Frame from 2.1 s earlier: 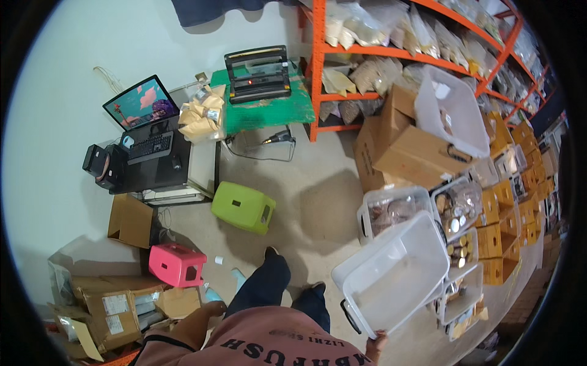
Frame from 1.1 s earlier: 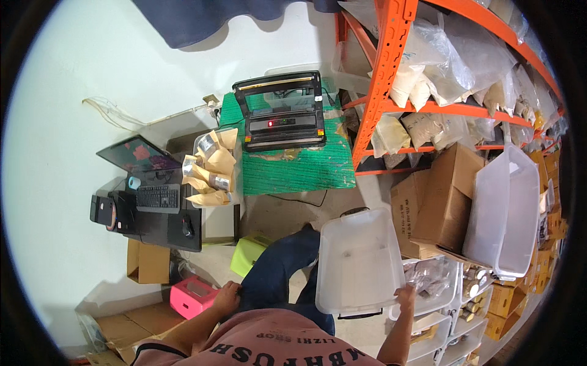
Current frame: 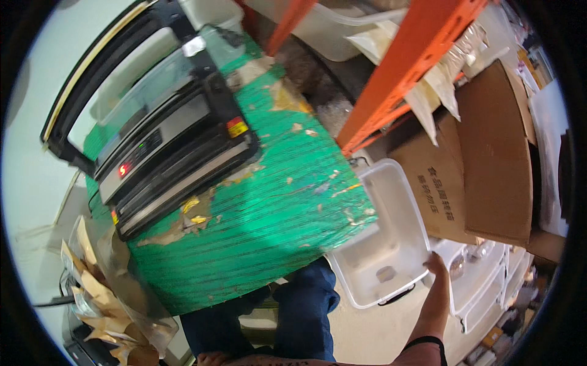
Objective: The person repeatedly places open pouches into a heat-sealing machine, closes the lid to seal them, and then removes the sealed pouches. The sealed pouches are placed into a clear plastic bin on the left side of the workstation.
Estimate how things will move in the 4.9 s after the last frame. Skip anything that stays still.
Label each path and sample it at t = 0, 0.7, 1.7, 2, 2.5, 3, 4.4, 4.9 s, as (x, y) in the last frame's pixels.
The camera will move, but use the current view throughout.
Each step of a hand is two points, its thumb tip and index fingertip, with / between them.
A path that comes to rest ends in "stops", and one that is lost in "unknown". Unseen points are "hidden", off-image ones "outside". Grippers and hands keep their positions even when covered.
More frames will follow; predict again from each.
clear plastic bin with black handles: (381, 236) (353, 280) stops
black heat sealer lid: (119, 82) (119, 82) (119, 82) (119, 82) (119, 82) (119, 82) (88, 98) (89, 158)
kraft pouch with window: hidden (132, 362) (132, 362) (132, 362) (132, 362) (131, 362) (194, 238) (196, 236)
left hand: outside/(229, 359) (236, 351)/(236, 350) (256, 349)/(254, 348) (227, 358)/(226, 360) (131, 360)/(119, 356) (120, 362)/(119, 361) (182, 268)/(198, 250) (184, 266)/(203, 247)
right hand: (425, 268)/(427, 261) (337, 313)/(336, 311) (316, 283)/(320, 277) (174, 169)/(153, 146) (166, 156)/(160, 141) (272, 311)/(251, 304) (94, 49)/(123, 15) (133, 153)/(133, 102)

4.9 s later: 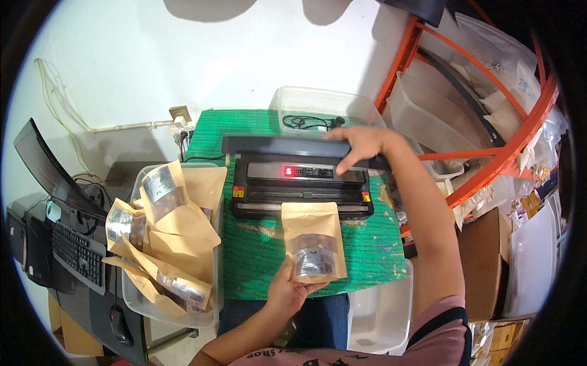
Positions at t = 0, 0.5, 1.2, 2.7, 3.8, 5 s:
black heat sealer lid: (305, 149) (304, 176) stops
kraft pouch with window: (206, 188) (206, 188) (206, 188) (195, 178) (168, 327) (287, 326)
left hand: (287, 258)/(305, 253) (289, 259)/(307, 255) (283, 274)/(274, 256) (222, 168)/(217, 167) (122, 364)/(116, 309) (265, 311)/(265, 311)
right hand: (340, 174)/(328, 142) (324, 212)/(325, 180) (353, 168)/(362, 165) (357, 164)/(364, 162) stops

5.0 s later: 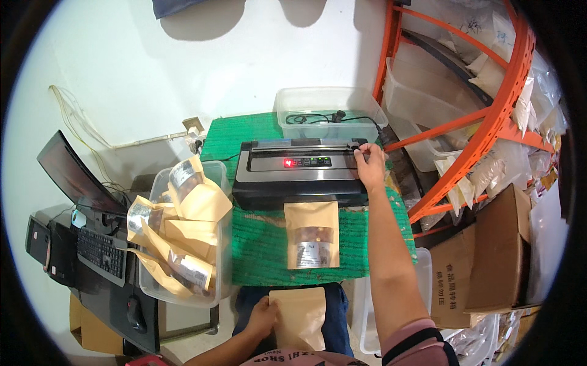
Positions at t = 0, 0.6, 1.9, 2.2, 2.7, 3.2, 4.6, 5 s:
left hand: (277, 302)/(277, 303) (301, 242)/(297, 227) (256, 154)/(254, 156) (259, 154)/(258, 157) (262, 155)/(260, 158) (273, 157)/(270, 160) (279, 163)/(282, 162) (279, 164)/(282, 162)
right hand: (357, 151)/(363, 150) (358, 151)/(364, 150) (377, 149)/(376, 153) stops

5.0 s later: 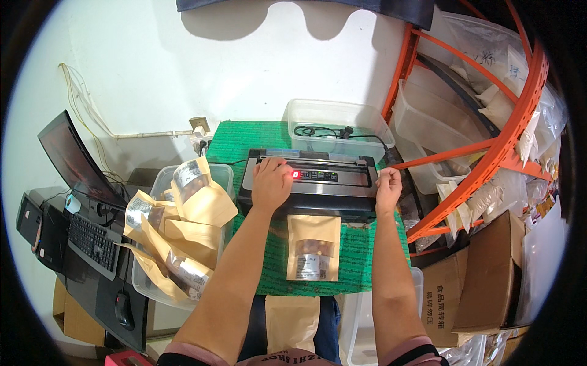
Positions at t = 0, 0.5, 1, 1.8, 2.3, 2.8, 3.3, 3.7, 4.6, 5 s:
black heat sealer lid: (310, 180) (310, 180) (310, 180) (310, 180) (312, 179) (318, 154) (318, 121) stops
kraft pouch with window: (313, 248) (313, 248) (313, 248) (313, 248) (313, 248) (313, 248) (341, 258) (394, 340) (369, 328) (369, 328)
kraft pouch with window: (293, 323) (293, 323) (293, 323) (293, 323) (293, 323) (293, 323) (293, 323) (293, 323) (319, 326) (317, 249)
left hand: (286, 174)/(290, 172) (288, 174)/(290, 173) (289, 177)/(292, 174) (296, 181)/(298, 178) (307, 212)/(313, 184) (309, 160)/(312, 139) (315, 101)/(305, 87) (282, 353)/(273, 333) (306, 347)/(312, 330) (295, 239)/(305, 238)
right hand: (385, 168)/(384, 172) (384, 168)/(383, 172) (384, 169)/(383, 172) (392, 198)/(392, 202) (379, 194)/(382, 200) (383, 212)/(376, 213) (358, 274)/(354, 277) (402, 343)/(398, 339) (277, 343)/(280, 341) (330, 248)/(339, 228)

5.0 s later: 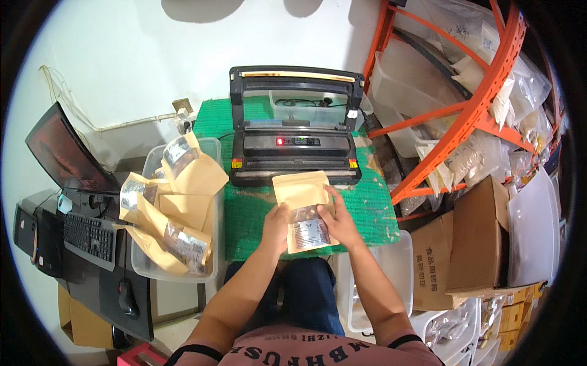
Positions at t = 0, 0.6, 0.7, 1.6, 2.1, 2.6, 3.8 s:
black heat sealer lid: (296, 94) (294, 93) (293, 94) (293, 150) stops
kraft pouch with window: (192, 166) (192, 166) (192, 166) (192, 166) (192, 166) (192, 166) (209, 112)
left hand: (284, 204)/(293, 203) (278, 198)/(286, 201) (279, 199)/(287, 201) (278, 200)/(286, 200) (286, 197)/(281, 186) (321, 145)/(312, 142) (176, 96)/(177, 97)
right hand: (318, 208)/(325, 190) (317, 70)/(329, 58) (314, 68)/(329, 65) (346, 138)/(352, 132) (330, 148)/(326, 132) (336, 144)/(338, 126) (334, 142)/(338, 128)

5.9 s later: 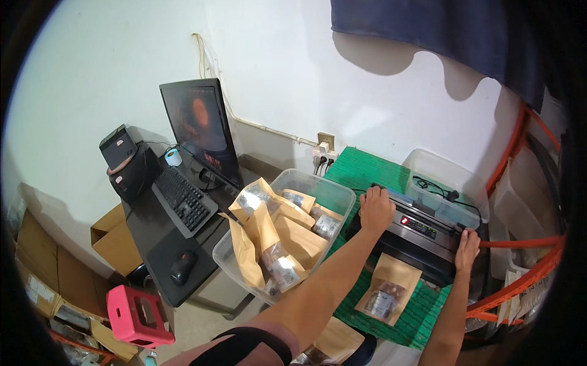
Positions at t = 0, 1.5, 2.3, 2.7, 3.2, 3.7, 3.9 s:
right hand: (467, 232)/(467, 232) (468, 233)/(464, 242) (464, 234)/(458, 243) stops

